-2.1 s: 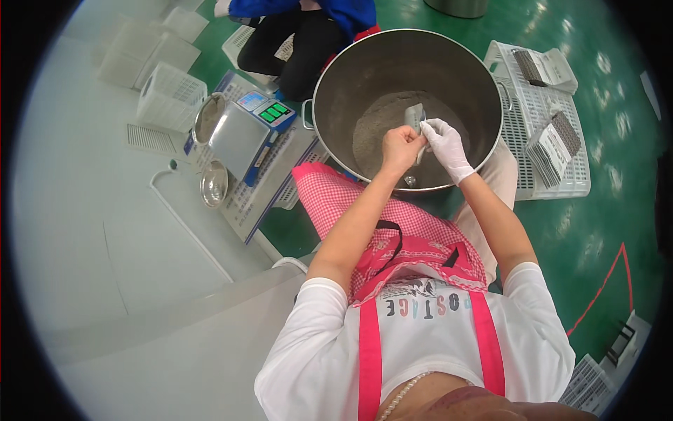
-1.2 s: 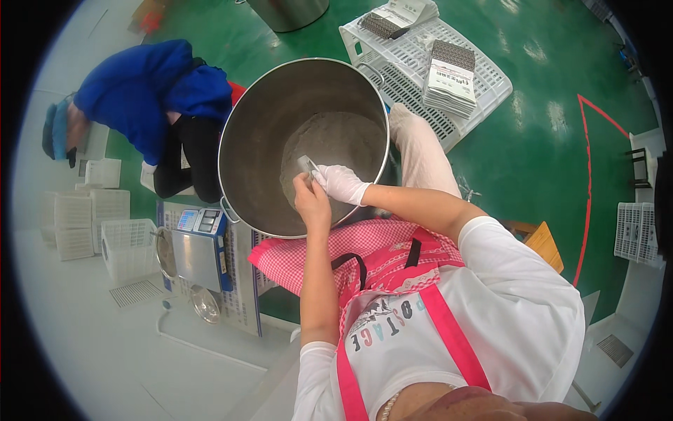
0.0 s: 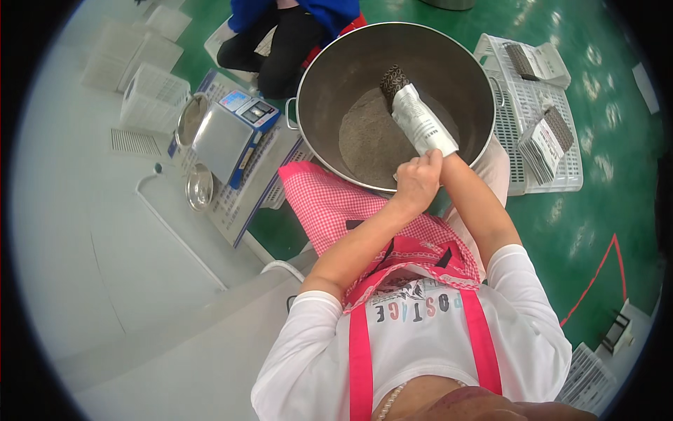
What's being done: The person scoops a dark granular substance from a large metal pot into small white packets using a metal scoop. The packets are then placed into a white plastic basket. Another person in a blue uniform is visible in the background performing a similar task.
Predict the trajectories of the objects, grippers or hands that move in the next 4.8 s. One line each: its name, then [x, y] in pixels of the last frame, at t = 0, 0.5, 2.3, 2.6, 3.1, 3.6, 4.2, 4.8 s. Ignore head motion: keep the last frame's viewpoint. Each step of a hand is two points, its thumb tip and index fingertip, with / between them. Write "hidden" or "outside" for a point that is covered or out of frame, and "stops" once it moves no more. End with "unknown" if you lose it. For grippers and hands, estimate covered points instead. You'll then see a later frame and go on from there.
white packet with dark patterned bottom: [417, 116] [426, 132] [369, 119] [355, 82] [351, 81] [345, 80] [385, 116] [369, 101]
metal scoop: [399, 177] [399, 177] [399, 177] [403, 181] [447, 135] [397, 179] [391, 90] [407, 73]
left hand: [435, 162]/[434, 165] [421, 157]/[420, 152] [362, 119]/[359, 116] [356, 97]/[351, 97] [347, 96]/[349, 97] [341, 94]/[344, 90] [370, 120]/[375, 120] [360, 114]/[363, 115]
right hand: [402, 102]/[393, 100] [401, 126]/[396, 118] [398, 78]/[395, 74] [406, 201]/[414, 199] [461, 124]/[462, 125] [420, 163]/[419, 163] [410, 67]/[413, 64] [429, 55]/[430, 54]

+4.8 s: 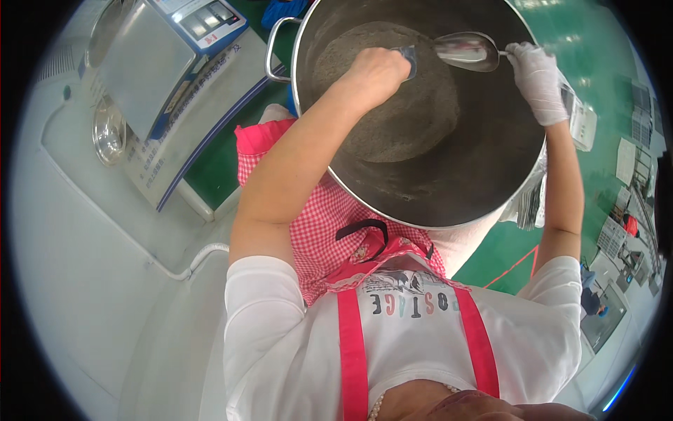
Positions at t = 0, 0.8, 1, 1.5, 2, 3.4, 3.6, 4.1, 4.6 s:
white packet with dark patterned bottom: [406, 63] [389, 33] [397, 39] [414, 76] [409, 62] [389, 57] [392, 68] [386, 58] [400, 75]
metal scoop: [467, 52] [389, 120] [445, 90] [450, 69] [459, 79] [463, 50] [444, 53] [385, 141] [385, 147]
left hand: [384, 75]/[387, 77] [372, 53]/[378, 52] [374, 56]/[381, 57] [391, 78]/[396, 79] [390, 72]/[398, 74] [371, 72]/[376, 73] [375, 76]/[383, 75] [369, 73]/[374, 74] [380, 86]/[385, 89]
right hand: [508, 55]/[508, 53] [423, 112]/[418, 109] [484, 91]/[479, 85] [499, 69]/[489, 57] [493, 92]/[491, 89] [517, 75]/[511, 59] [504, 78]/[492, 58] [390, 160]/[391, 159] [439, 38]/[442, 31]

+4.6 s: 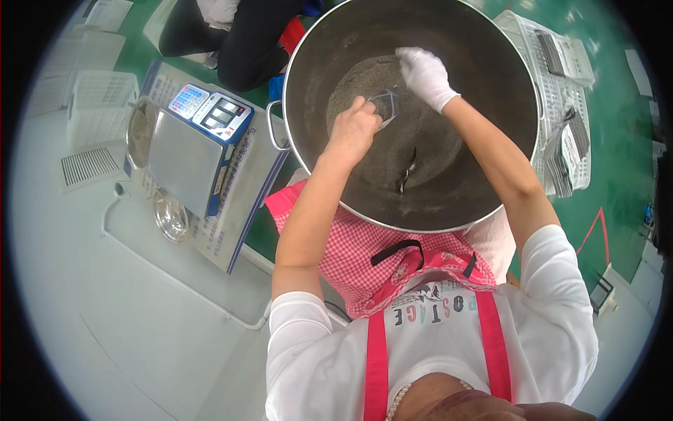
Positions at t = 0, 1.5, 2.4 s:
white packet with dark patterned bottom: [384, 107] [163, 171] [163, 171]
white packet with dark patterned bottom: [573, 142] [565, 131] [418, 144]
left hand: [367, 126]/[373, 126] [410, 151]/[411, 138] [418, 146]/[420, 135]
right hand: [397, 60]/[398, 51] [562, 150]/[563, 149] [427, 131]/[408, 128]

